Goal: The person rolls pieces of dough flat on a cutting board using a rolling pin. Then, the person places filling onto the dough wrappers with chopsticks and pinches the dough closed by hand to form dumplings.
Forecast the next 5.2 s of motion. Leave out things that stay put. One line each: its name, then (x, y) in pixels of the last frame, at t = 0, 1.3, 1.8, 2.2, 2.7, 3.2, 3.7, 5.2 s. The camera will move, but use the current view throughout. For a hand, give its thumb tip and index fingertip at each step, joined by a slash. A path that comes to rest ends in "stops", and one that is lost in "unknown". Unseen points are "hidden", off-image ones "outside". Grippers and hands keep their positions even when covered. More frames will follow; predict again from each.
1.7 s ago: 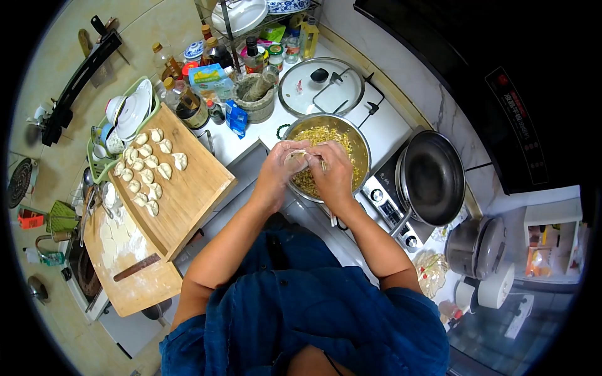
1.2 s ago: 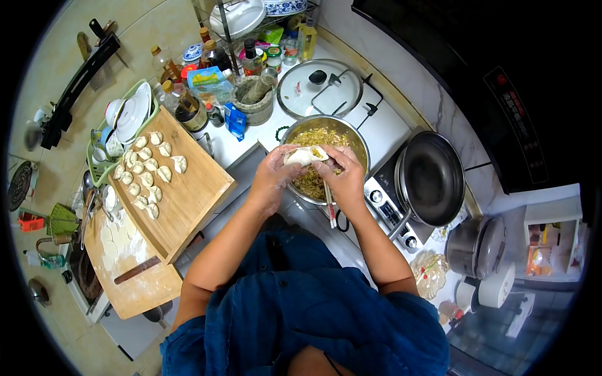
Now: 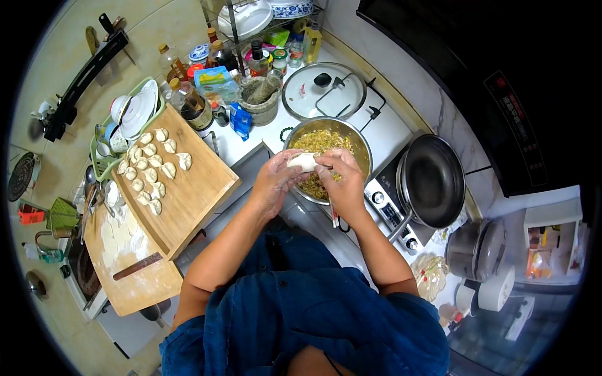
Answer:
white dumpling: (304, 162) (306, 163) (303, 164) (300, 163) (303, 162) (302, 167) (293, 173) (134, 244)
left hand: (302, 167)/(303, 153) (307, 169)/(308, 153) (308, 173)/(307, 150) (306, 174)/(305, 146) (310, 177)/(312, 157) (310, 176)/(312, 162) (298, 185)/(296, 174) (131, 240)/(133, 231)
right hand: (317, 170)/(319, 162) (323, 163)/(326, 158) (318, 167)/(319, 158) (313, 166)/(314, 158) (311, 165)/(310, 154) (309, 163)/(306, 156) (290, 170)/(289, 166) (141, 238)/(138, 232)

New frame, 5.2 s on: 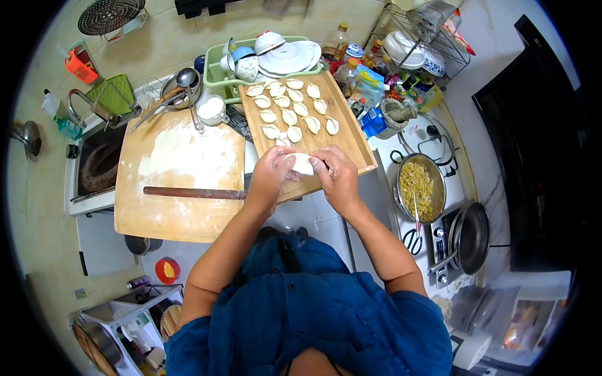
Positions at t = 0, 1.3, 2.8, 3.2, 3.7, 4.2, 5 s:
white dumpling: (302, 164) (322, 148) (345, 142) stops
dough wrapper / dumpling: hidden hidden hidden hidden hidden (201, 135) (395, 176)
pair of white chopsticks with red ends: (417, 213) (417, 213) (417, 213) (417, 213) (417, 213) (417, 215) (430, 217)
left hand: (294, 157)/(294, 151) (320, 153)/(322, 142) (202, 143)/(202, 142) (202, 141)/(201, 141) (204, 147)/(203, 144) (193, 125)/(202, 120) (398, 161)/(398, 165)
right hand: (313, 163)/(313, 155) (327, 147)/(329, 141) (349, 136)/(349, 135) (348, 137)/(347, 134) (418, 169)/(419, 165) (415, 224)/(419, 228) (436, 212)/(429, 212)

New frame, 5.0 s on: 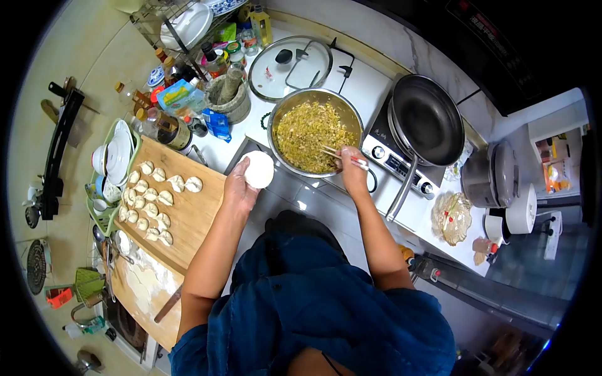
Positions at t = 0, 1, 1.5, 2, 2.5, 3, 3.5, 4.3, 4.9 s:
dough wrapper / dumpling: (258, 169) (280, 147) (290, 142) (279, 142) (289, 143) (291, 140) (287, 143) (291, 149) (292, 147)
pair of white chopsticks with red ends: (345, 158) (347, 149) (342, 158) (346, 158) (334, 151) (332, 152) (322, 161) (312, 133) (312, 133)
left hand: (243, 156)/(253, 153) (270, 135)/(278, 134) (276, 135)/(289, 129) (265, 133)/(278, 128) (274, 133)/(287, 128) (278, 130)/(289, 127) (277, 131)/(286, 127) (280, 137)/(290, 133) (286, 136)/(295, 136)
right hand: (344, 150)/(338, 154) (361, 144)/(352, 150) (359, 153)/(347, 159) (360, 151)/(350, 158) (356, 147)/(345, 153) (363, 149)/(347, 158) (326, 170)/(321, 165) (304, 166)/(298, 157) (303, 146)/(304, 142)

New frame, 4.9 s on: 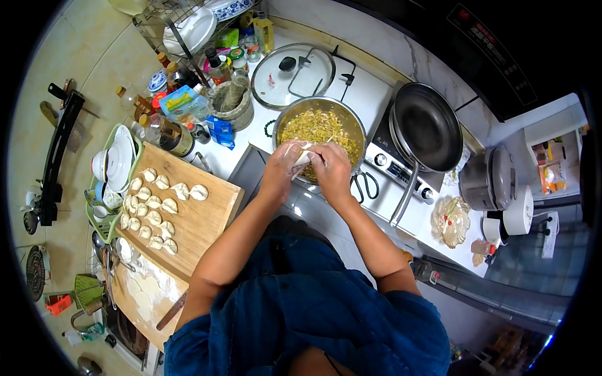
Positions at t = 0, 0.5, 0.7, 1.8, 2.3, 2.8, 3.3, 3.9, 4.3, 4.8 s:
left hand: (295, 146)/(303, 145) (286, 143)/(305, 147) (292, 144)/(301, 142) (307, 164)/(306, 151) (308, 167)/(308, 153) (308, 169)/(310, 155) (307, 174)/(304, 153) (308, 177)/(311, 162) (309, 176)/(309, 164) (303, 165)/(299, 157)
right hand: (312, 156)/(313, 152) (307, 152)/(310, 148) (308, 152)/(311, 147) (321, 160)/(324, 149) (322, 162)/(324, 152) (322, 164)/(323, 157) (313, 167)/(313, 160) (308, 163)/(308, 157) (310, 161)/(310, 155) (312, 157)/(310, 149)

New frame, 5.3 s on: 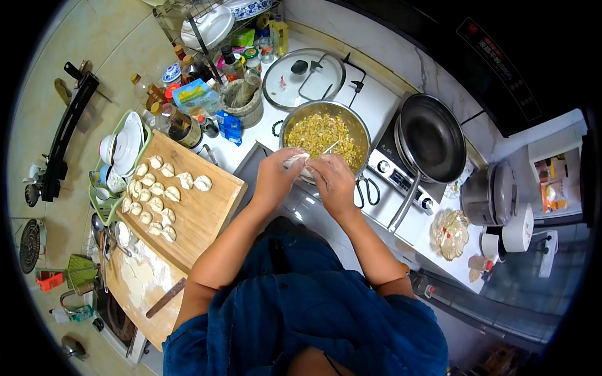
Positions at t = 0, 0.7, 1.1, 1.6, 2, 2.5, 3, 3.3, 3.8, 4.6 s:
dough wrapper / dumpling: (300, 163) (304, 168) (300, 172) (239, 203) (197, 197) (194, 202) stops
dough wrapper / dumpling: hidden hidden hidden hidden hidden hidden hidden hidden (110, 254) (237, 179)
left hand: (302, 162)/(303, 155) (298, 158)/(300, 156) (293, 172)/(294, 165) (219, 208)/(219, 207) (148, 241)/(143, 234) (148, 276)/(149, 282) (151, 275)/(151, 281) (148, 269)/(150, 270) (105, 261)/(105, 252) (226, 172)/(230, 163)
right hand: (313, 167)/(313, 161) (314, 165)/(314, 159) (301, 167)/(301, 161) (223, 205)/(225, 201) (183, 207)/(182, 205) (174, 223)/(171, 217) (215, 221)/(214, 217) (264, 210)/(264, 208) (323, 201)/(340, 191) (324, 164)/(328, 167)

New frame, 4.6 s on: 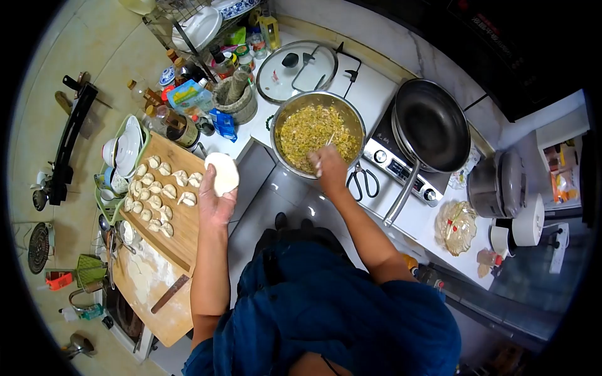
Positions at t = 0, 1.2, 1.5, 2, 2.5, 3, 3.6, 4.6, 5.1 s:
dough wrapper / dumpling: (222, 174) (275, 140) (274, 139) (292, 131) (291, 131) (292, 134) (290, 139) (297, 141) (296, 140)
pair of white chopsticks with red ends: (325, 152) (344, 148) (343, 145) (340, 142) (345, 150) (343, 143) (323, 165) (310, 178) hidden
left hand: (211, 167)/(216, 158) (265, 128)/(271, 126) (265, 127)/(269, 126) (276, 120)/(290, 118) (272, 119)/(292, 116) (276, 119)/(289, 118) (283, 127)/(289, 124) (293, 131)/(301, 130) (292, 133)/(299, 130)
right hand: (313, 155)/(318, 158) (356, 137)/(345, 146) (360, 136)/(350, 144) (367, 135)/(355, 143) (374, 143)/(360, 155) (381, 142)/(364, 151) (327, 170)/(323, 165) (306, 140)/(308, 136) (300, 140)/(303, 136)

